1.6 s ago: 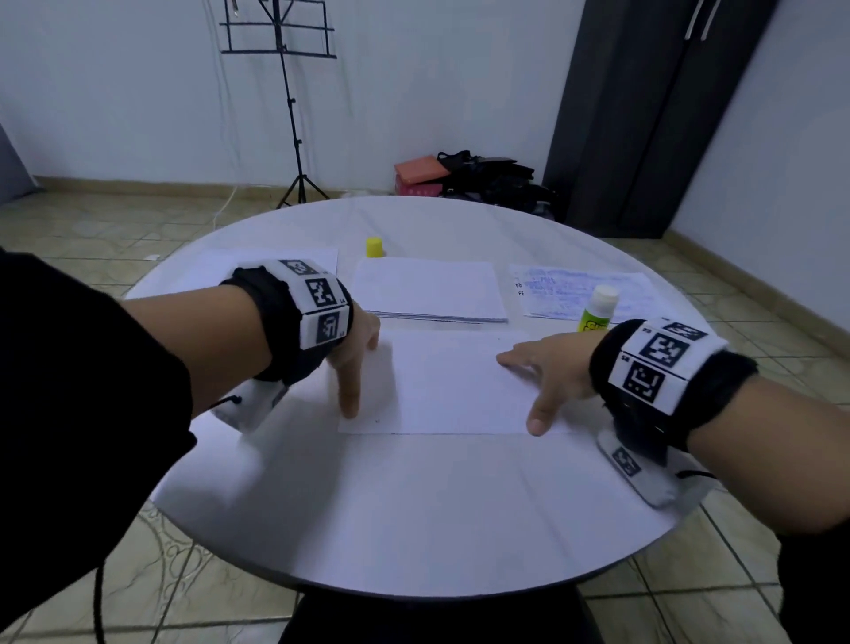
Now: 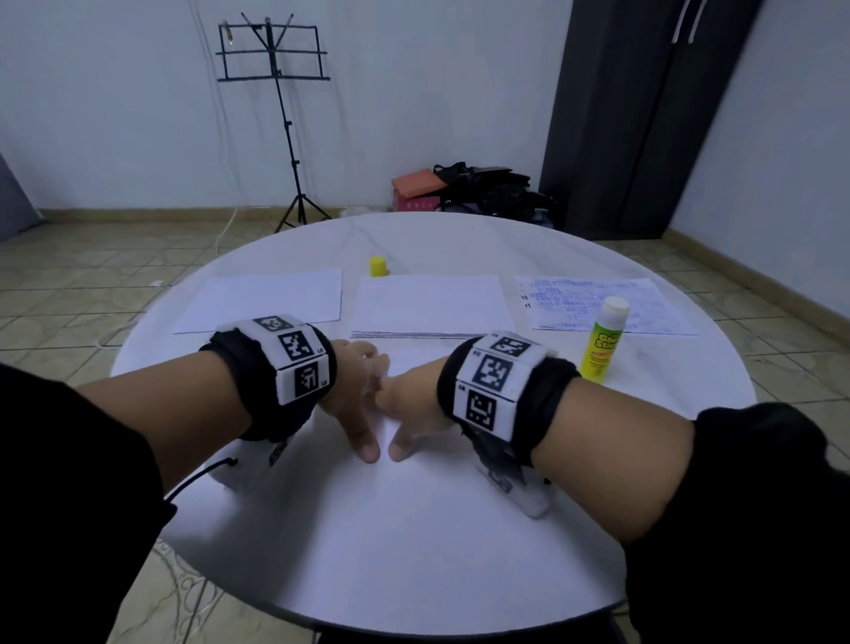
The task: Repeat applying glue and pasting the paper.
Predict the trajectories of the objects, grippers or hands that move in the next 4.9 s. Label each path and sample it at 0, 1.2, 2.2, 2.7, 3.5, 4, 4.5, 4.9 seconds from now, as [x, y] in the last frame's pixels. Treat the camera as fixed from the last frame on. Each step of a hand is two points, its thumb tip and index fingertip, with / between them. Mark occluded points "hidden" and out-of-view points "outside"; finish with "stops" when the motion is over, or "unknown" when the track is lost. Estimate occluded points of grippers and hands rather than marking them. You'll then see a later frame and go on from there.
white paper sheet: [432, 432] [459, 397] [451, 351] [419, 284] [427, 295] [451, 267] stops
left hand: [372, 459]/[377, 371] [401, 435]/[384, 326] [379, 374]/[407, 341] [350, 309]/[359, 275] [389, 344]/[364, 315] [504, 363]/[485, 311] [554, 314]/[539, 315] [560, 332]/[527, 291]
right hand: [388, 447]/[369, 392] [546, 438]/[506, 344] [513, 408]/[516, 386] [497, 306]/[487, 301] [481, 339]/[486, 325] [534, 413]/[543, 406] [651, 366]/[647, 337] [625, 355]/[638, 337]

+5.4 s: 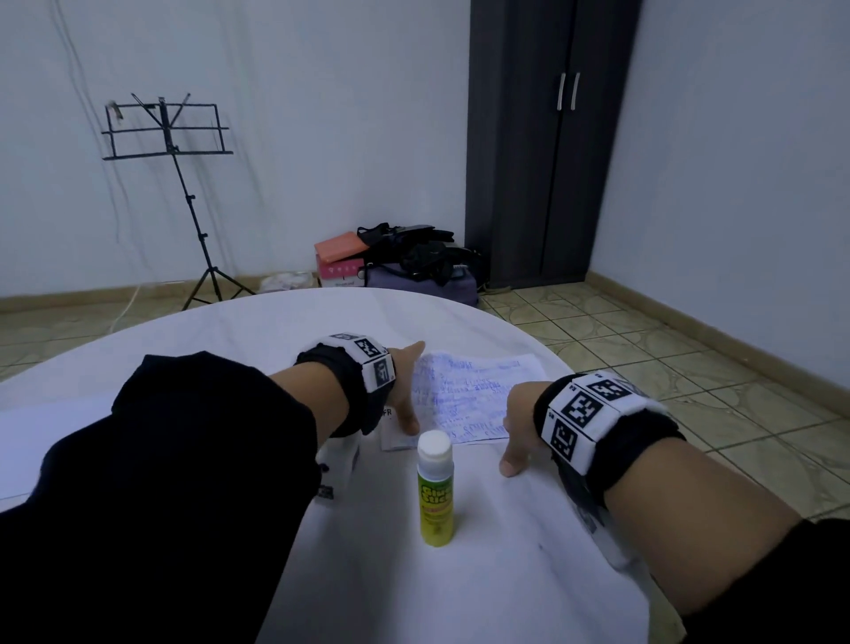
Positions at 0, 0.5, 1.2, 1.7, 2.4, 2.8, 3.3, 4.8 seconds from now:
paper with blue handwriting: [471, 397] [469, 397] [469, 377] [467, 384] [367, 395] [280, 538] [264, 615] [271, 613]
yellow glue stick: [436, 489] [436, 489] [436, 489] [436, 489] [436, 489] [426, 514] [387, 541] [286, 487]
left hand: [418, 430]/[412, 335] [409, 415]/[424, 404] [407, 413]/[418, 399] [407, 411]/[416, 397] [293, 402]/[296, 386] [140, 617]/[201, 539] outside/[165, 570] outside
right hand: [496, 471]/[523, 443] [496, 456]/[518, 435] [493, 416]/[500, 411] [559, 380]/[565, 378] [489, 477]/[498, 382] [419, 533]/[443, 513] [402, 541]/[429, 536] [319, 489]/[330, 484]

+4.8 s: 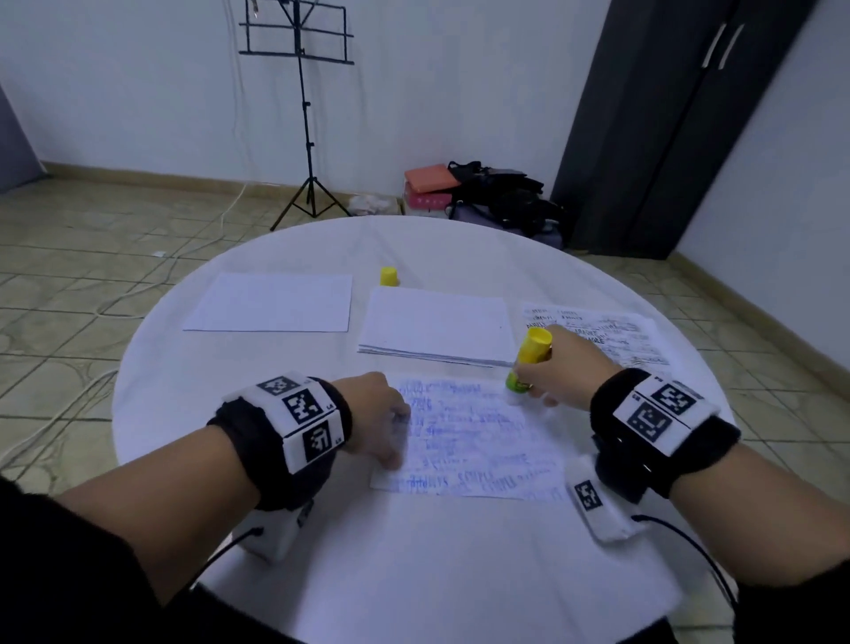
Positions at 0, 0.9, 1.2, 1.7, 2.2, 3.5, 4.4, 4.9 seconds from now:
yellow glue stick: [529, 360] [407, 392] [417, 424] [555, 439] [562, 375] [605, 367] hidden hidden
left hand: [402, 467]/[397, 434] [387, 478]/[402, 391] [383, 492]/[408, 414] [388, 502]/[414, 411] [389, 501]/[417, 403] [385, 497]/[418, 399] [246, 328]/[240, 309] [244, 329]/[198, 315]
right hand: [522, 371]/[524, 370] [385, 404]/[407, 409] [398, 440]/[421, 441] [535, 461]/[538, 469] [542, 388]/[557, 390] [594, 388]/[597, 391] [312, 322]/[332, 318] [304, 326]/[319, 325]

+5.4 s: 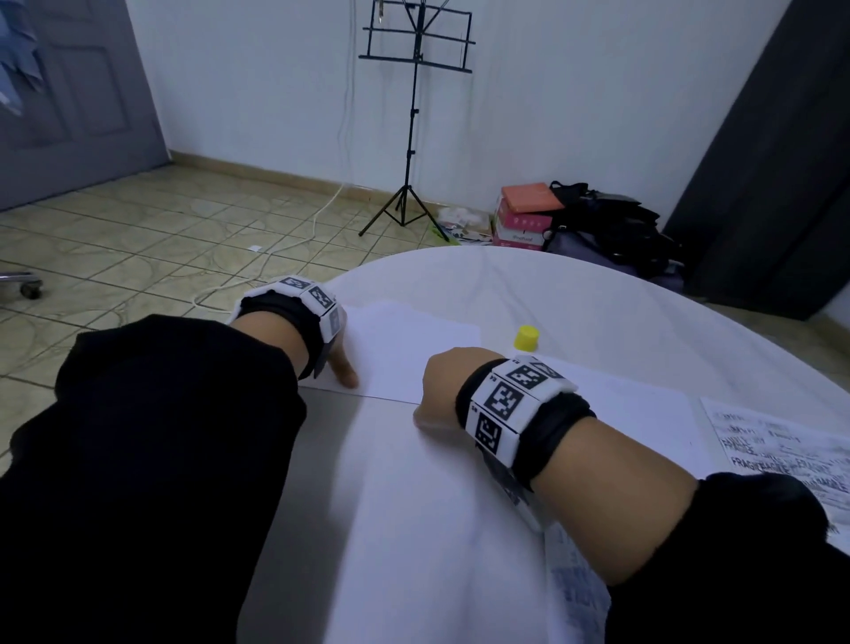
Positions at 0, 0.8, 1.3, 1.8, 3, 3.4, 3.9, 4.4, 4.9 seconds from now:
white paper sheet: [395, 354] [388, 344] [391, 336] [453, 358] [706, 642] [710, 643] [708, 642] [699, 642] outside
right hand: [428, 400]/[445, 403] [399, 413]/[438, 398] [467, 360]/[469, 328] [553, 372]/[548, 377] outside outside outside outside outside

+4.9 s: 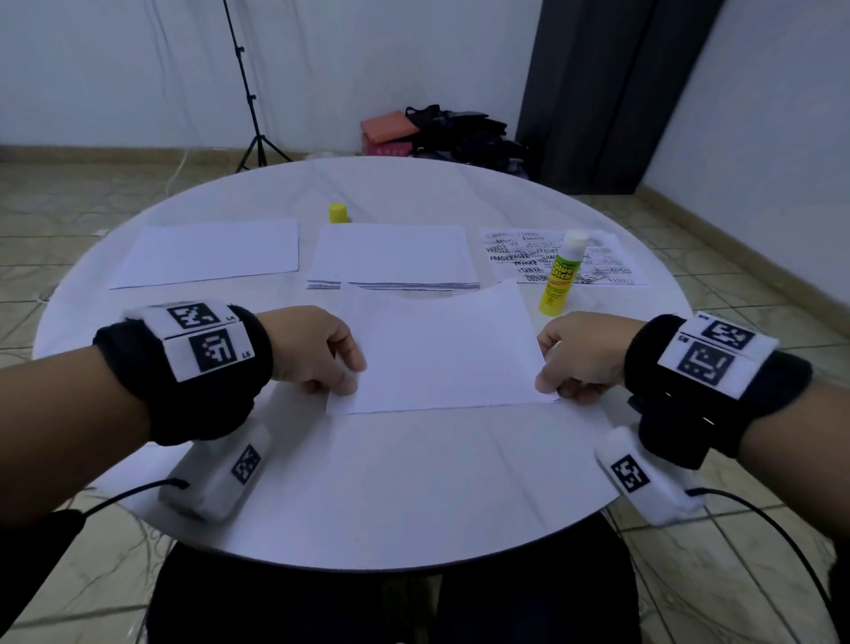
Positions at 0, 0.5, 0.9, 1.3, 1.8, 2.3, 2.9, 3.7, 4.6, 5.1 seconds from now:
white paper sheet: [441, 349] [439, 349] [439, 349] [436, 353] [405, 395] [435, 356] stops
left hand: [358, 387]/[360, 368] [355, 387]/[360, 369] [354, 387]/[358, 369] [358, 388]/[366, 345] [360, 395]/[360, 334] [360, 390]/[363, 327] [534, 382]/[536, 345] [352, 413]/[359, 303] [346, 417]/[350, 297] [364, 388]/[352, 310]
right hand: [547, 390]/[541, 370] [544, 390]/[538, 369] [546, 393]/[542, 379] [546, 383]/[532, 326] [364, 399]/[370, 355] [535, 402]/[487, 326] [515, 378]/[493, 349] [543, 401]/[473, 337] [493, 399]/[445, 315] [559, 409]/[504, 326]

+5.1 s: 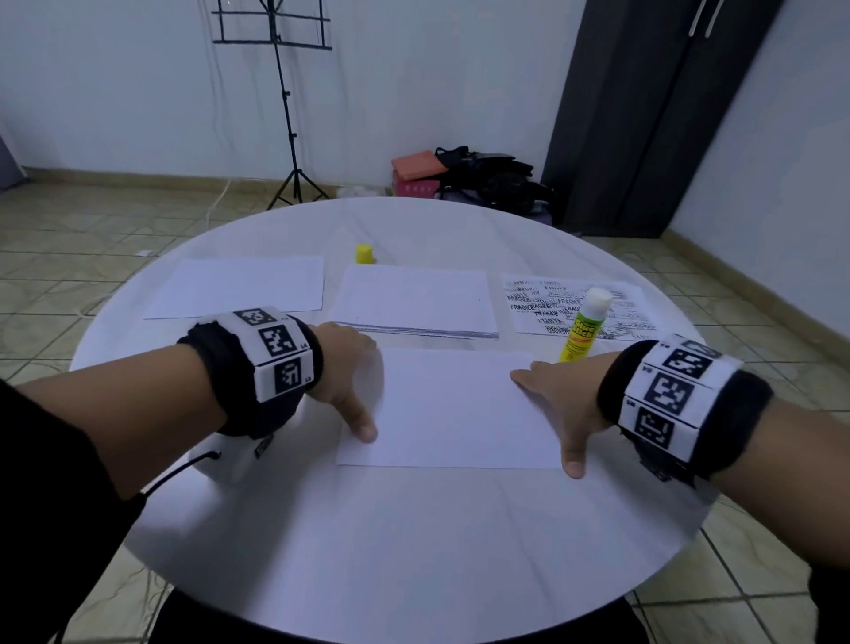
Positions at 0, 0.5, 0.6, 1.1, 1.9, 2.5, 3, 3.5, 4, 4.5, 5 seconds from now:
white paper sheet: [452, 408] [452, 408] [452, 408] [451, 402] [444, 332] [416, 294] [414, 292] [423, 263] stops
left hand: [376, 437]/[370, 353] [376, 422]/[375, 319] [376, 424]/[375, 316] [391, 387]/[379, 347] [348, 368]/[376, 304] [378, 333]/[355, 284] [371, 331]/[349, 286] [510, 353]/[503, 306] [516, 350]/[514, 329] [531, 329]/[522, 288] [537, 334]/[546, 252]
right hand: [577, 475]/[522, 379] [574, 474]/[508, 365] [575, 473]/[512, 369] [574, 470]/[518, 400] [514, 382]/[529, 387] [457, 330]/[486, 315] [463, 337]/[491, 296] [545, 420]/[554, 420] [619, 359]/[628, 345] [610, 368]/[635, 352] [611, 367]/[636, 345]

